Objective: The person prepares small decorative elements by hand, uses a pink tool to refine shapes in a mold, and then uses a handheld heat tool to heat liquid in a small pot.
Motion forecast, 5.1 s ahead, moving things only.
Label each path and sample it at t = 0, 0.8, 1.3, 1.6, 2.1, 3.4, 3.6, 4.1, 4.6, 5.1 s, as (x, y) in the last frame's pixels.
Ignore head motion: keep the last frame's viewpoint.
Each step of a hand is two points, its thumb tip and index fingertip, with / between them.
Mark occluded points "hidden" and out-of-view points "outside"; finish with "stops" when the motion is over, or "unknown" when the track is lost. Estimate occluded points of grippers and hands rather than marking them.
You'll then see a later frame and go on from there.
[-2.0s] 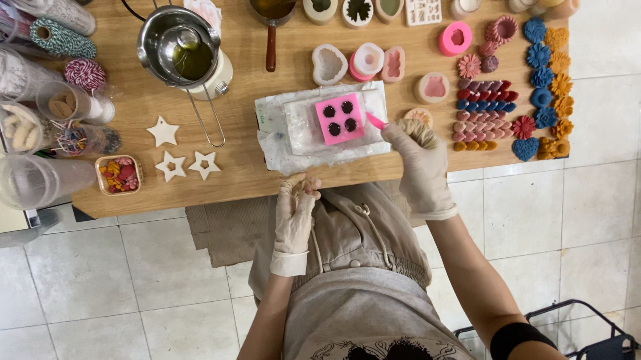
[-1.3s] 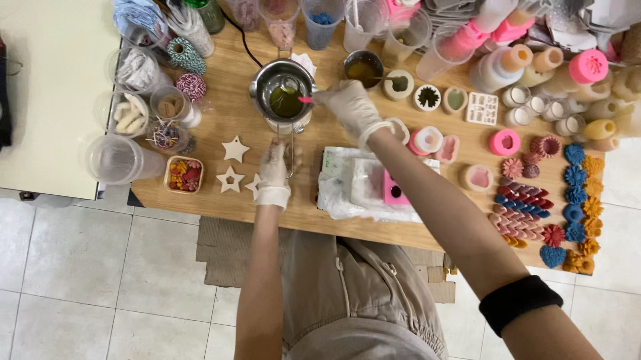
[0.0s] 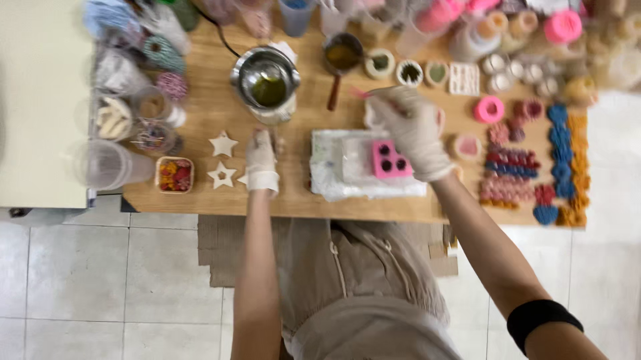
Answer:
pink sculpting tool: (360, 94) (413, 178) (415, 179) (423, 177) (428, 163) (274, 109) (280, 112) (276, 105) (339, 105) (431, 106)
steel melting pot with wire handle: (265, 78) (272, 79) (272, 79) (272, 79) (272, 79) (253, 85) (253, 86) (254, 85) (256, 86) (264, 80)
left hand: (262, 129)/(273, 137) (327, 200)/(320, 186) (332, 199)/(325, 186) (329, 198)/(322, 186) (282, 186)/(260, 182) (273, 141)/(283, 144) (271, 140)/(282, 142) (264, 141)/(278, 146) (261, 142)/(275, 148) (251, 147)/(233, 143)
right hand: (376, 103)/(375, 97) (415, 188)/(422, 183) (414, 183)/(421, 180) (423, 183)/(429, 181) (439, 172)/(437, 178) (278, 105)/(289, 113) (284, 106)/(292, 111) (292, 105)/(288, 102) (310, 104)/(310, 99) (444, 118)/(442, 124)

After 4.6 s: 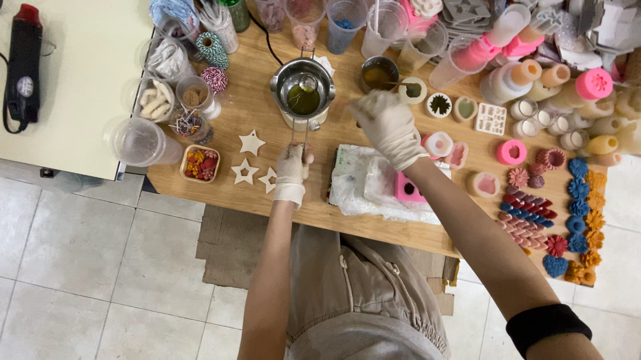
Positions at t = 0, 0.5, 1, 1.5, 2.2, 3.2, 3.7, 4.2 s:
pink sculpting tool: (382, 118) (475, 132) (431, 104) (329, 73) (342, 81) (446, 195) (449, 191) (449, 186)
steel melting pot with wire handle: (302, 89) (314, 84) (314, 84) (307, 85) (308, 85) (329, 81) stops
left hand: (295, 142)/(307, 150) (290, 144)/(271, 138) (305, 149)/(272, 128) (292, 147)/(278, 125) (288, 142)/(272, 117) (361, 207)/(350, 182) (373, 213)/(364, 188) (371, 213)/(364, 190)
right hand: (354, 113)/(355, 108) (486, 144)/(482, 150) (444, 113)/(440, 118) (338, 74)/(340, 70) (360, 81)/(357, 77) (456, 204)/(463, 199) (457, 201)/(462, 194) (458, 197)/(463, 191)

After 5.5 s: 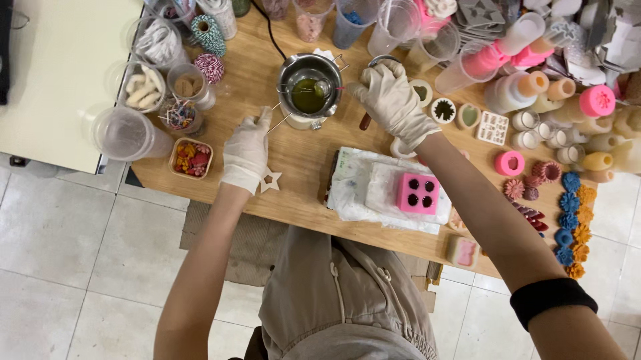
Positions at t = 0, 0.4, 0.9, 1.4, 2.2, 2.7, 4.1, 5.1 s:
pink sculpting tool: (342, 88) (342, 94) (331, 98) (412, 98) (453, 201) (451, 200) (358, 73) (326, 73)
steel melting pot with wire handle: (309, 86) (310, 84) (306, 84) (307, 77) (318, 78) (318, 78) (302, 82) (298, 74)
left hand: (262, 131)/(266, 106) (262, 126)/(267, 104) (264, 129)/(263, 108) (260, 129)/(265, 101) (296, 158)/(271, 120) (310, 191)/(293, 162) (270, 132)/(265, 112) (259, 117)/(262, 96)
right hand: (360, 94)/(353, 87) (356, 100)/(352, 91) (337, 95)/(347, 101) (426, 113)/(423, 114) (457, 213)/(460, 212) (455, 212)/(458, 214) (374, 78)/(380, 82) (350, 76)/(334, 71)

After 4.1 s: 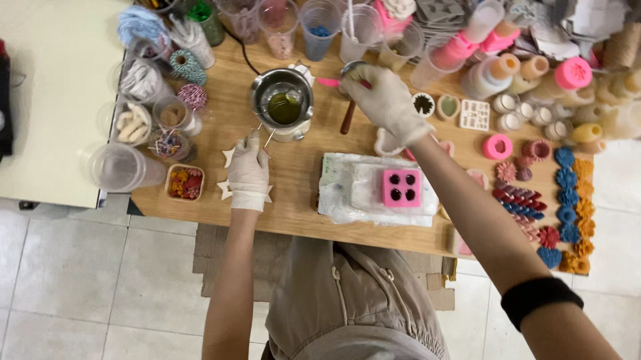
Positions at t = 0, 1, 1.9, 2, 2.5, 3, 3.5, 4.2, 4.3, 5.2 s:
pink sculpting tool: (330, 82) (307, 87) (440, 167) (440, 178) (425, 176) (425, 183) (420, 193) (305, 91) (306, 95) (435, 135)
steel melting pot with wire handle: (281, 98) (277, 91) (290, 88) (292, 86) (292, 86) (292, 86) (292, 86) (280, 94) (282, 97) (290, 96)
left hand: (261, 149)/(254, 131) (249, 136)/(249, 116) (262, 137)/(250, 109) (265, 140)/(247, 106) (269, 154)/(252, 123) (273, 161)/(257, 132) (270, 161)/(249, 132) (238, 142)/(239, 120) (239, 143)/(239, 119) (244, 146)/(234, 111)
right hand: (344, 84)/(352, 87) (328, 86)/(313, 84) (450, 174)/(447, 178) (452, 186)/(453, 185) (438, 185)/(441, 182) (437, 192)/(441, 189) (435, 203)/(430, 200) (323, 96)/(317, 87) (323, 97)/(317, 88) (450, 141)/(446, 139)

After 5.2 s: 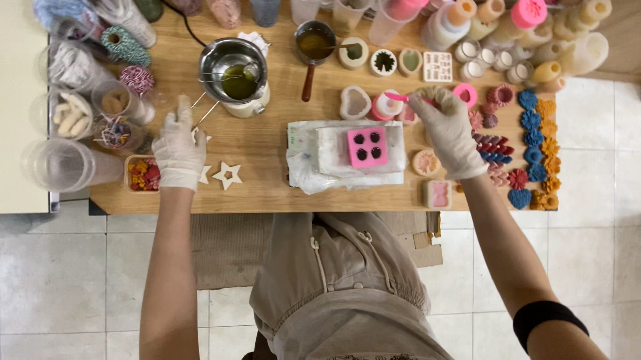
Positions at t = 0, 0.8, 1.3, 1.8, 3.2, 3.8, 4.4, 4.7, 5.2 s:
pink sculpting tool: (398, 97) (406, 145) (401, 172) (353, 184) (352, 161) stops
square pink four-cavity mold: (368, 147) (368, 147) (368, 147) (368, 147) (371, 159) (372, 157) (380, 154) (399, 143) (444, 124)
left hand: (202, 134)/(185, 96) (306, 212)/(284, 186) (349, 209)/(335, 186) (356, 188)/(360, 183) (291, 235)/(278, 224) (289, 226)/(264, 211) (286, 228)/(261, 212) (294, 226)/(268, 207) (285, 227)/(261, 212)
right hand: (412, 100)/(409, 99) (428, 155)/(428, 148) (423, 192)/(420, 180) (377, 224)/(375, 197) (390, 178)/(368, 153) (383, 173)/(364, 160) (387, 167)/(373, 156) (415, 161)/(401, 149) (459, 138)/(445, 125)

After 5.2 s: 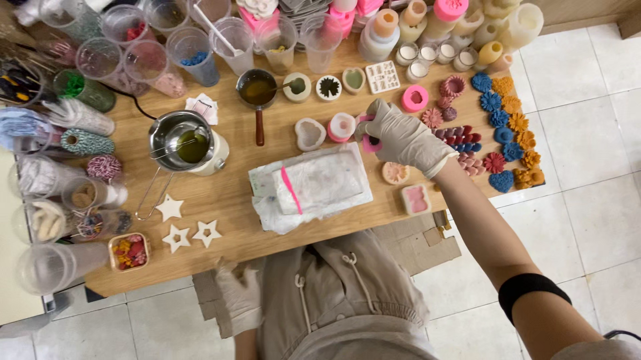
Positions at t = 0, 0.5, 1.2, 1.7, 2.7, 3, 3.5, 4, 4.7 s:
square pink four-cavity mold: (374, 135) (387, 116) (381, 109) (381, 111) (367, 124) stops
left hand: (250, 268)/(222, 259) (242, 299)/(218, 293) (252, 303)/(232, 298) (251, 302)/(232, 296) (96, 350)/(95, 299) outside (115, 269)/(107, 261) outside outside
right hand: (378, 148)/(360, 140) (389, 128)/(375, 117) (384, 122)/(371, 109) (381, 127)/(370, 107) (232, 170)/(222, 149) (160, 135)/(154, 116) (242, 119)/(241, 101) (176, 141)/(168, 123) outside

